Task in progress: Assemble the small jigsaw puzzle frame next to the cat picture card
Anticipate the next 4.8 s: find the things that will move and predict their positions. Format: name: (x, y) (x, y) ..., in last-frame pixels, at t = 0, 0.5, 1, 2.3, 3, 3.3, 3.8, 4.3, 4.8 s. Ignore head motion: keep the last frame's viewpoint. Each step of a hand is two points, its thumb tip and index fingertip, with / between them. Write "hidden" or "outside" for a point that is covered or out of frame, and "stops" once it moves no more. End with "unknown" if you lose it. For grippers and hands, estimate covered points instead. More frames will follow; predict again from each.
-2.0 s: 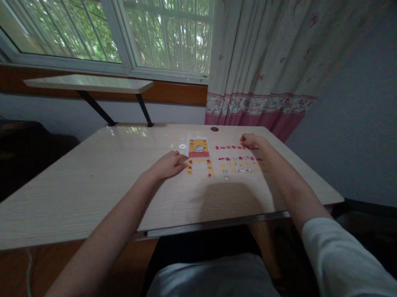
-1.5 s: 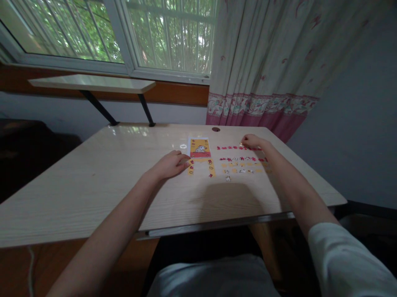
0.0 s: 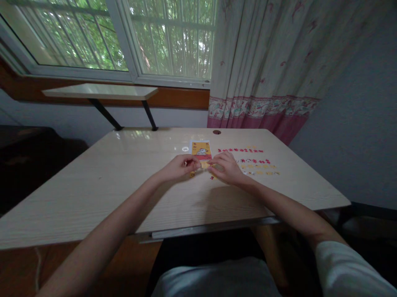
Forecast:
yellow jigsaw piece: (204, 165) (194, 178) stops
yellow jigsaw piece: hidden hidden hidden hidden hidden (250, 147) (249, 147) (247, 146) (227, 148)
left hand: (199, 166)/(199, 168) (183, 175)/(187, 173) (185, 179)/(189, 178) (185, 181)/(191, 179) (186, 179)/(189, 176) (185, 179)/(188, 177) (186, 179)/(189, 177) (186, 179)/(189, 178) (187, 176)/(189, 176)
right hand: (209, 168)/(208, 164) (196, 181)/(196, 179) (194, 181)/(195, 177) (213, 175)/(211, 165) (249, 145)/(249, 145) (251, 148)/(250, 147) (249, 149)/(250, 149) (249, 149)/(248, 147) (228, 146)/(226, 145)

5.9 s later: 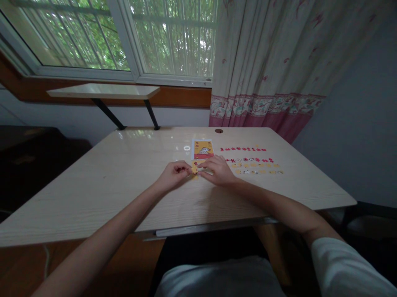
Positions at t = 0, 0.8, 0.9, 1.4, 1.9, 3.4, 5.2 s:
yellow jigsaw piece: (194, 169) (195, 182) stops
left hand: (192, 171)/(192, 173) (187, 180)/(190, 181) (188, 181)/(191, 182) (189, 183)/(192, 184) (188, 184)/(193, 184) (189, 184)/(192, 186) (191, 177)/(191, 166)
right hand: (198, 173)/(197, 168) (197, 184)/(198, 181) (197, 185)/(198, 181) (197, 185)/(198, 181) (198, 182)/(197, 181) (198, 183)/(195, 182) (256, 147)/(259, 147)

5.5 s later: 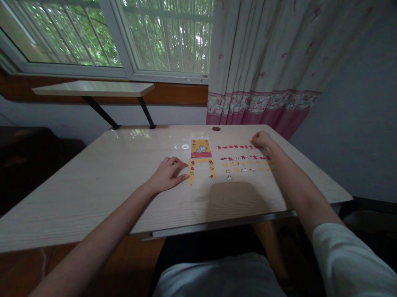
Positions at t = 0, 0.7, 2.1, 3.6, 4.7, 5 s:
yellow jigsaw piece: (251, 144) (211, 165) (215, 180) (214, 179) (215, 176) (215, 176)
left hand: (188, 176)/(188, 166) (210, 170)/(209, 173) (189, 176)/(190, 160) (191, 182)/(191, 162) (192, 178)/(192, 160) (192, 176)/(192, 159)
right hand: (251, 142)/(253, 140) (211, 169)/(209, 165) (217, 184)/(218, 180) (217, 178)/(216, 178) (213, 173)/(210, 159) (213, 171)/(210, 158)

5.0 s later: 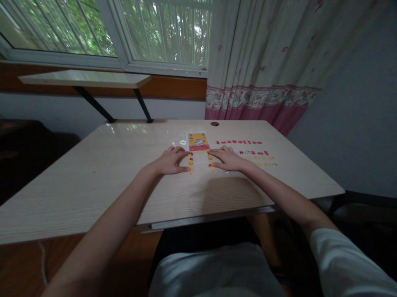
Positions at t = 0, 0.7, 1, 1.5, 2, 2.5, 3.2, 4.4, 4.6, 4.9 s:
left hand: (190, 171)/(190, 154) (188, 153)/(189, 148) (190, 163)/(189, 151) (189, 168)/(189, 153) (191, 165)/(190, 154) (190, 167)/(191, 157) (190, 166)/(191, 159) (188, 161)/(188, 159) stops
right hand: (211, 166)/(208, 153) (211, 167)/(208, 154) (211, 167)/(208, 154) (212, 166)/(208, 154) (211, 166)/(208, 154) (212, 165)/(209, 156) (212, 164)/(209, 158) (250, 138)/(247, 136) (251, 142)/(248, 139) (250, 143)/(247, 140)

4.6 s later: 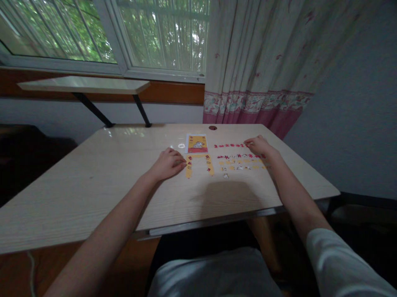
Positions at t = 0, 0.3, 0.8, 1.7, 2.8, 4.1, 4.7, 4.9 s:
red jigsaw piece: (246, 145) (246, 146) (246, 145) (209, 168) (203, 161) stops
left hand: (185, 164)/(186, 163) (185, 164)/(186, 163) (185, 164)/(186, 164) (203, 169)/(203, 171) (202, 161)/(201, 162) stops
right hand: (248, 145)/(245, 143) (247, 146)/(244, 144) (248, 147)/(245, 146) (207, 166)/(204, 156) (203, 163)/(204, 160) (208, 164)/(205, 159) (206, 166)/(205, 164) (205, 167)/(205, 161)

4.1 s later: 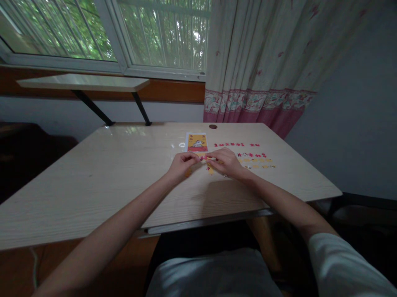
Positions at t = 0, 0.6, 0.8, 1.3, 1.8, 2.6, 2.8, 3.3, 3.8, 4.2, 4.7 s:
red jigsaw piece: (204, 158) (203, 161) (203, 161) (205, 163) (203, 162) (195, 169) (190, 176) stops
left hand: (199, 160)/(199, 161) (200, 161)/(200, 162) (201, 162)/(200, 162) (203, 163)/(203, 165) (200, 162)/(200, 164) (184, 171)/(185, 158) (184, 174)/(185, 159) (186, 177)/(186, 159) stops
right hand: (207, 162)/(205, 158) (206, 165)/(205, 163) (205, 166)/(205, 159) (204, 168)/(205, 160) (205, 165)/(205, 159) (198, 171)/(198, 168) (189, 178)/(192, 175) (188, 181)/(190, 176) (191, 180)/(190, 178) (193, 182)/(191, 179) (209, 169)/(205, 163)

